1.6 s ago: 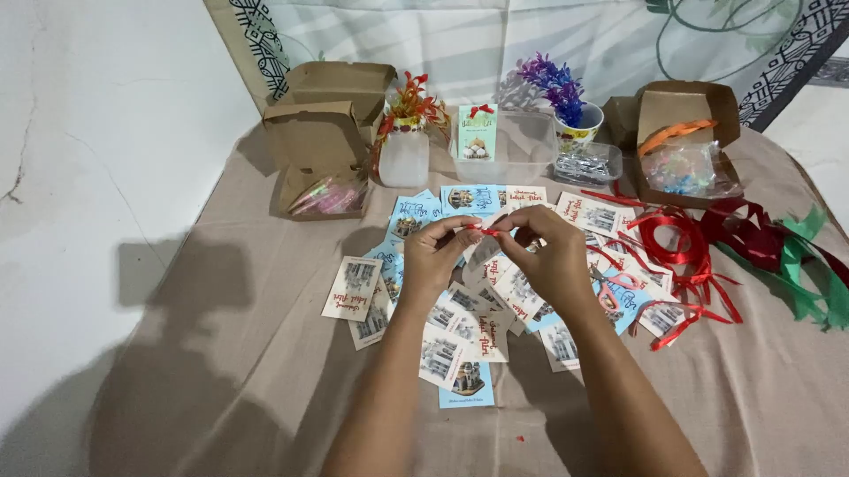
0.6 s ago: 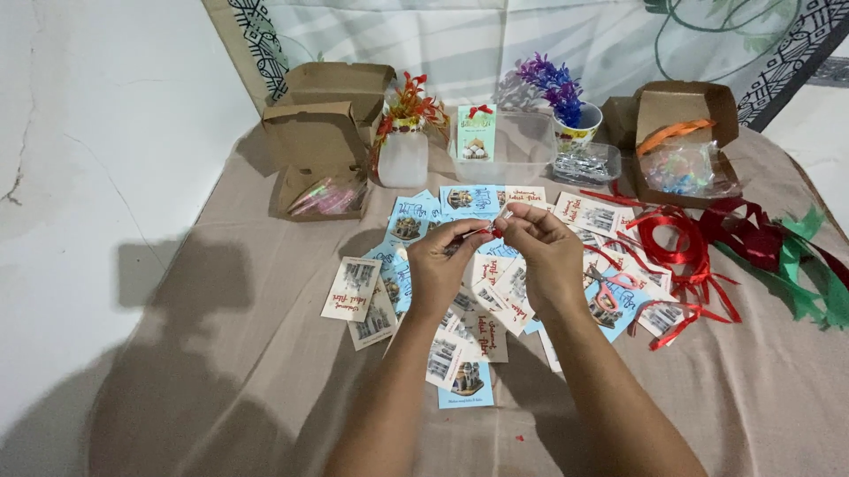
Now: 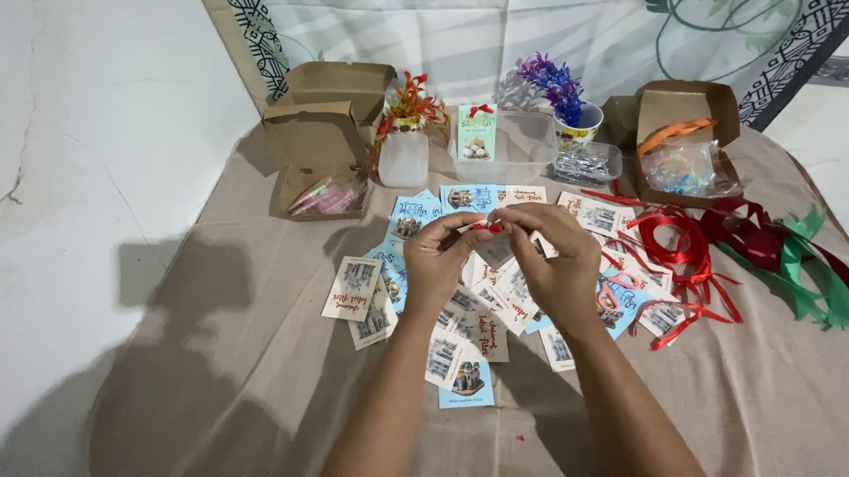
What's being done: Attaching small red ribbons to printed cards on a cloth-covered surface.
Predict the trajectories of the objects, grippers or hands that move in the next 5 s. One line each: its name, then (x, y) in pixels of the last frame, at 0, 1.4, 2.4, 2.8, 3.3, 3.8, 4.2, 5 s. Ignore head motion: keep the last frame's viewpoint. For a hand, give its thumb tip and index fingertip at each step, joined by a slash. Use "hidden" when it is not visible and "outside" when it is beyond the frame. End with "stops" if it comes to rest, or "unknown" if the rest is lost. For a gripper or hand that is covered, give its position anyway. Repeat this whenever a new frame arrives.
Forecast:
cream printed greeting card: (492, 246) (491, 252) (486, 240) (486, 232) (498, 236) (493, 230) stops
right hand: (505, 224)/(500, 210) (512, 225)/(505, 225) (508, 227)/(502, 219) (500, 221)/(508, 209) (503, 225)/(508, 212) (483, 231)/(488, 220) (485, 232)/(489, 223) (495, 236)/(497, 230)

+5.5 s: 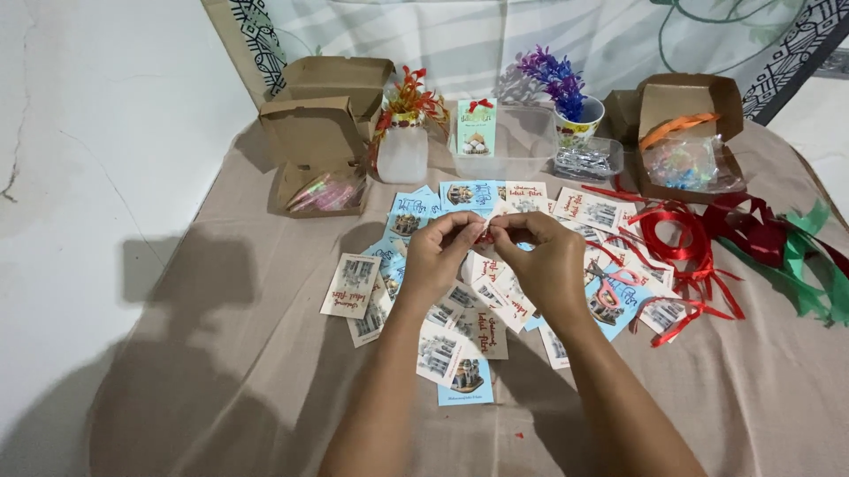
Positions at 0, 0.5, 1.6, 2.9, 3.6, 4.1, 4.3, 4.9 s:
cream printed greeting card: (494, 227) (501, 239) (494, 257) (496, 260) (491, 270) (488, 263) (488, 263) (488, 274)
right hand: (492, 233)/(497, 225) (501, 241)/(505, 212) (503, 247)/(503, 235) (498, 240)/(498, 234) stops

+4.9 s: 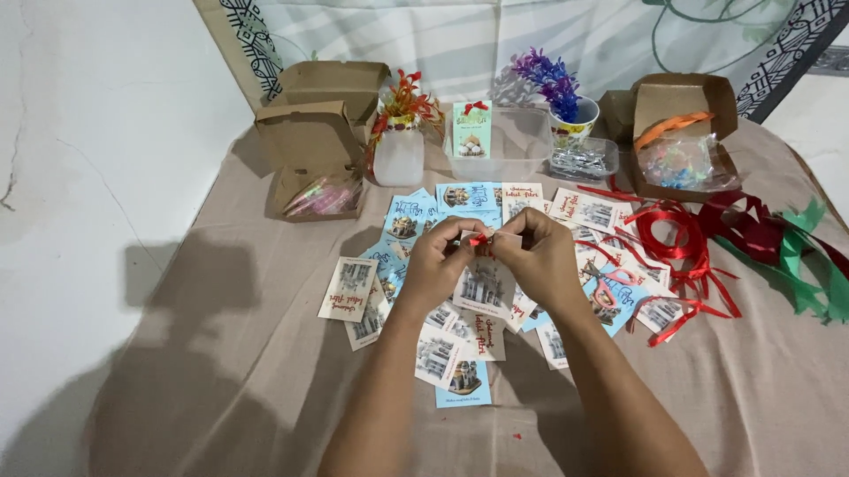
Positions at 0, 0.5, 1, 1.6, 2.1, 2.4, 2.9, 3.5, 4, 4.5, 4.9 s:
cream printed greeting card: (484, 276) (480, 260) (479, 262) (484, 258) (481, 261) (475, 261) (471, 260) (476, 249) (480, 233) (492, 232) (500, 228)
left hand: (475, 234)/(487, 228) (467, 227)/(472, 220) (470, 230)/(477, 221) (483, 231)/(482, 218) (479, 229)/(481, 219) (479, 229)/(478, 218) (472, 229)/(474, 219) (470, 225)/(469, 212) (490, 239)/(482, 219) (489, 236)/(488, 226) (479, 230)/(480, 224)
right hand: (490, 241)/(496, 241) (507, 232)/(492, 219) (493, 231)/(489, 227) (499, 233)/(493, 228) (495, 232)/(490, 232) (494, 235)/(490, 231) (497, 235)/(495, 217) (499, 228)/(499, 224) (496, 231)/(493, 227) stops

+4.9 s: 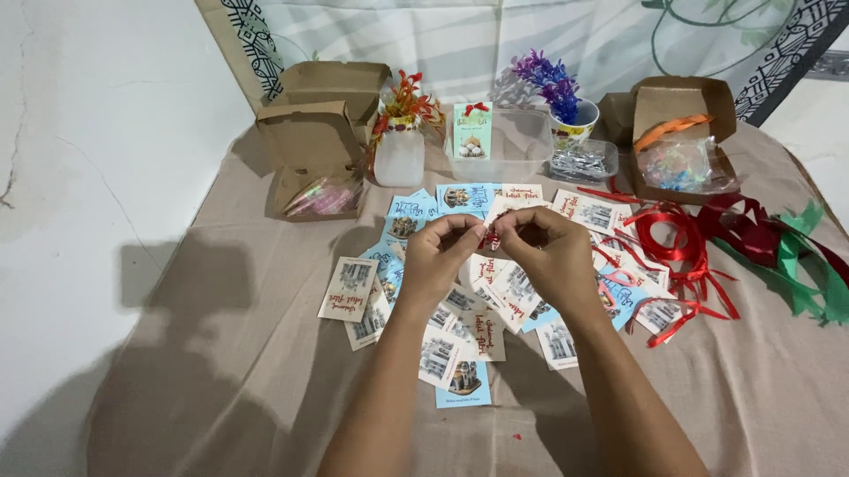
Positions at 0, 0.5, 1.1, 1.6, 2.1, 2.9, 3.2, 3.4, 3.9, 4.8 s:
cream printed greeting card: (501, 228) (514, 245) (514, 263) (512, 264) (506, 255) (510, 261) (508, 262) (506, 256) (505, 256) (501, 251)
small red ribbon bow: (490, 238) (493, 245) (498, 254) (492, 255) (489, 256) (488, 256) (488, 261) (488, 260) (484, 258) (474, 247)
left hand: (480, 230)/(481, 225) (485, 237)/(485, 231) (493, 245)/(494, 234) (487, 246)/(491, 240) (484, 242)/(485, 247) (481, 244)/(488, 246) (479, 247)/(486, 252) (478, 248)/(482, 256) (477, 249)/(485, 253) (464, 233)/(473, 237)
right hand: (493, 231)/(495, 225) (524, 212)/(527, 194) (504, 244)/(503, 229) (499, 247)/(495, 232) (497, 249)/(490, 241) (501, 246)/(493, 236) (494, 251)/(489, 240) (490, 252)/(488, 238) (486, 250)/(486, 237) (518, 237)/(516, 227)

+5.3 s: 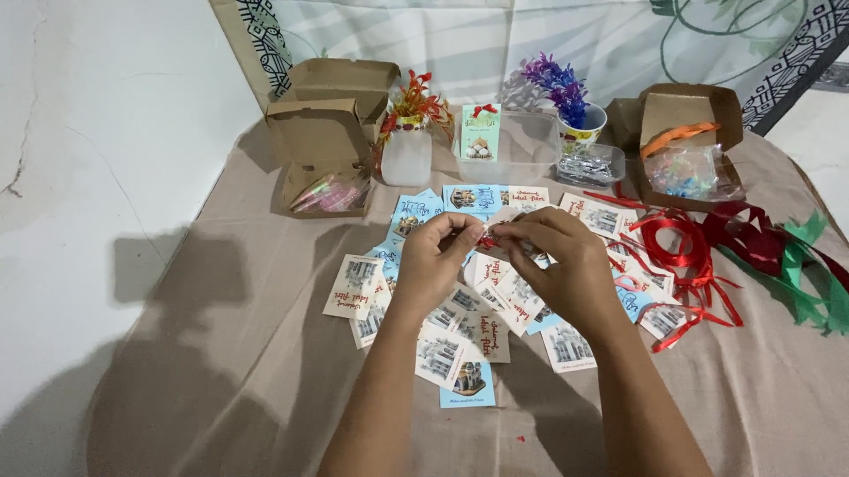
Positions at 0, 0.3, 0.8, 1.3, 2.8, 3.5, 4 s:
cream printed greeting card: (504, 235) (504, 230) (504, 230) (504, 233) (492, 244) (491, 248) (490, 252)

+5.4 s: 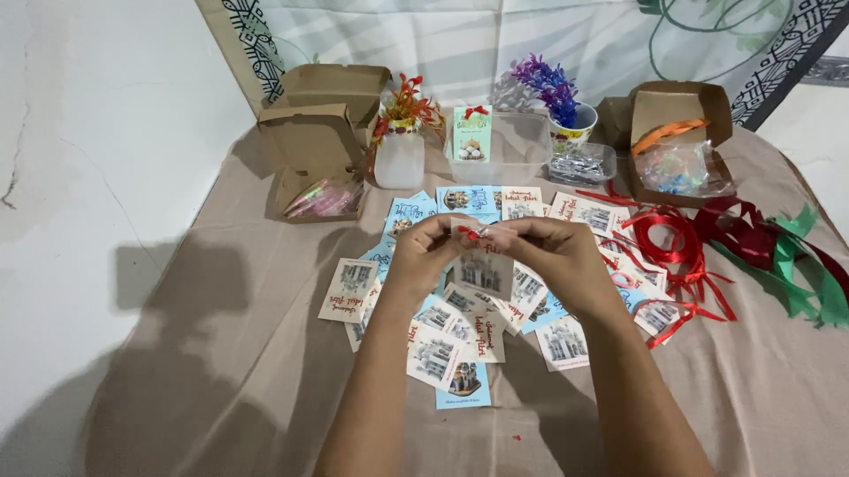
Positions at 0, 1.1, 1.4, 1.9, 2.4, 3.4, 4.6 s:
cream printed greeting card: (483, 262) (474, 285) (478, 280) (473, 272) (475, 271) (480, 260) (482, 277)
small red ribbon bow: (470, 236) (475, 253) (476, 248) (476, 243) (479, 242) (485, 239) (493, 246)
left hand: (475, 233)/(476, 219) (475, 244)/(479, 241) (477, 244)/(480, 238) (468, 234)/(475, 231) (475, 234)/(479, 229) (482, 247)/(476, 235) (481, 240)/(487, 238)
right hand: (489, 239)/(487, 229) (498, 246)/(491, 243) (495, 238)/(489, 238) (498, 231)/(493, 230) (495, 236)/(489, 223) (482, 251)/(489, 235) (509, 247)/(501, 235)

